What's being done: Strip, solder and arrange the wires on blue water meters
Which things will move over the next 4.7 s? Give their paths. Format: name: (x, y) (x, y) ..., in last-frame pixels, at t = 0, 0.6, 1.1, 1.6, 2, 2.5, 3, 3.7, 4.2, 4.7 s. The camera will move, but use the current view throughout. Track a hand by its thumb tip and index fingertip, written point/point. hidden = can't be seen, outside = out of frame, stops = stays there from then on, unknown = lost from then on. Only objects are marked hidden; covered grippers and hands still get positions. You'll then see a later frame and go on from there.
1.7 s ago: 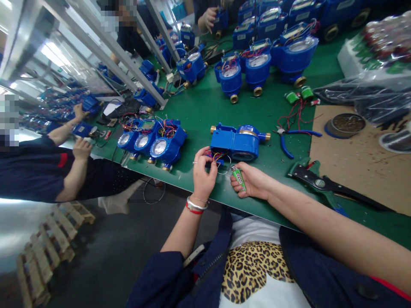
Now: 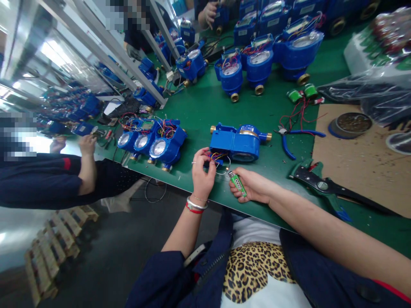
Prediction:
green lighter: (238, 183) (237, 183) (240, 182) (241, 182) (241, 181) (240, 183) (239, 182) (239, 185) (241, 184) (279, 170)
right hand: (231, 174)/(233, 186) (230, 174)/(232, 185) (232, 172)/(233, 184) (232, 171)/(234, 183) (233, 169)/(234, 183) (233, 170)/(233, 184) (233, 172)/(232, 186) (232, 173)/(232, 186) (236, 167)/(236, 186) unknown

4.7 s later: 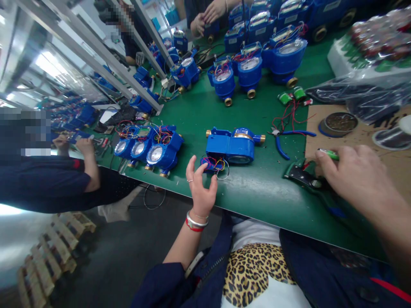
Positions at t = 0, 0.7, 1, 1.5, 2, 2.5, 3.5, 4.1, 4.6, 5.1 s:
green lighter: (275, 170) (335, 143) stops
left hand: (215, 177)/(210, 167) (230, 177)/(230, 177) (228, 178)/(229, 178) (233, 180)/(230, 175) (230, 177)/(231, 177) (230, 180)/(231, 178) unknown

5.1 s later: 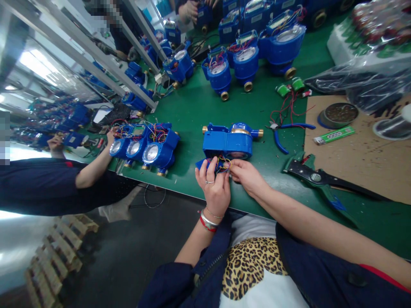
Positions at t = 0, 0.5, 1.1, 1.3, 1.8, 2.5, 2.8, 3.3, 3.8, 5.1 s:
left hand: (227, 175)/(228, 174) (226, 177)/(229, 175) (227, 176)/(230, 175) (226, 176)/(229, 176) (224, 177)/(227, 175) (225, 178)/(227, 176) (223, 182)/(225, 175) (216, 180)/(214, 171) (223, 164)/(226, 168) (165, 187)/(169, 184)
right hand: (223, 164)/(228, 170) (225, 163)/(228, 169) (225, 164)/(228, 169) (225, 164)/(228, 169) (227, 164)/(228, 172) (225, 169)/(226, 173) (228, 171)/(227, 176) (236, 174)/(230, 174) (242, 174)/(234, 175) (221, 127)/(231, 120)

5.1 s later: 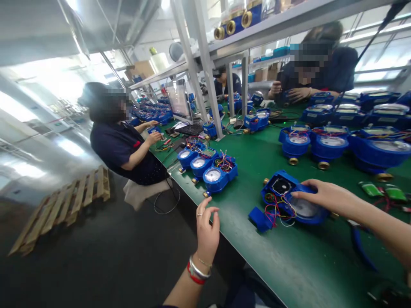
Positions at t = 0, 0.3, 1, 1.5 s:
blue water meter with wired battery box: (295, 199) (297, 195) (279, 205) (254, 185)
left hand: (215, 213)/(219, 212) (214, 215)/(219, 214) (233, 216)/(237, 215) (188, 196)/(192, 194)
right hand: (293, 191)/(301, 187) (292, 182)/(290, 183) (290, 205)/(286, 207) (257, 187)/(255, 187)

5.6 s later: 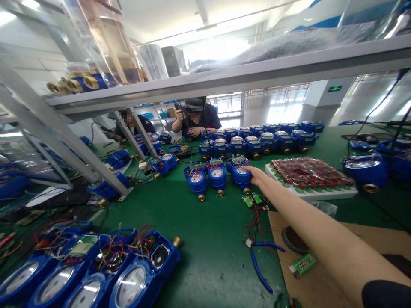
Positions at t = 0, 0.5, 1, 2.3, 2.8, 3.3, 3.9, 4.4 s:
blue water meter with circuit board: (240, 172) (248, 174) (250, 204) outside outside outside outside outside
right hand: (241, 165)/(240, 167) (250, 166)/(247, 167) (259, 198)/(255, 191) outside/(267, 285) (264, 294)/(245, 255) (273, 303)/(255, 259) (265, 276)/(250, 256) (285, 304)/(266, 282)

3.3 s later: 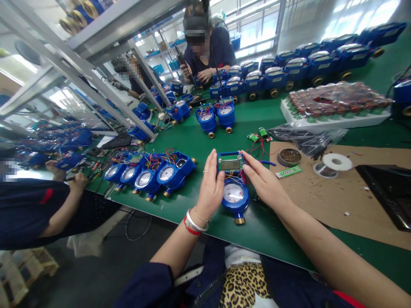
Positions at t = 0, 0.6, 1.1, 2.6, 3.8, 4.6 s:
left hand: (224, 172)/(220, 152) (229, 169)/(232, 162) (243, 174)/(243, 173) (238, 180)/(244, 176) (238, 177)/(241, 178) (242, 181)/(243, 182)
right hand: (244, 166)/(240, 151) (247, 164)/(240, 158) (253, 169)/(243, 159) (243, 177)/(241, 176) (260, 169)/(258, 169) (287, 214)/(277, 200)

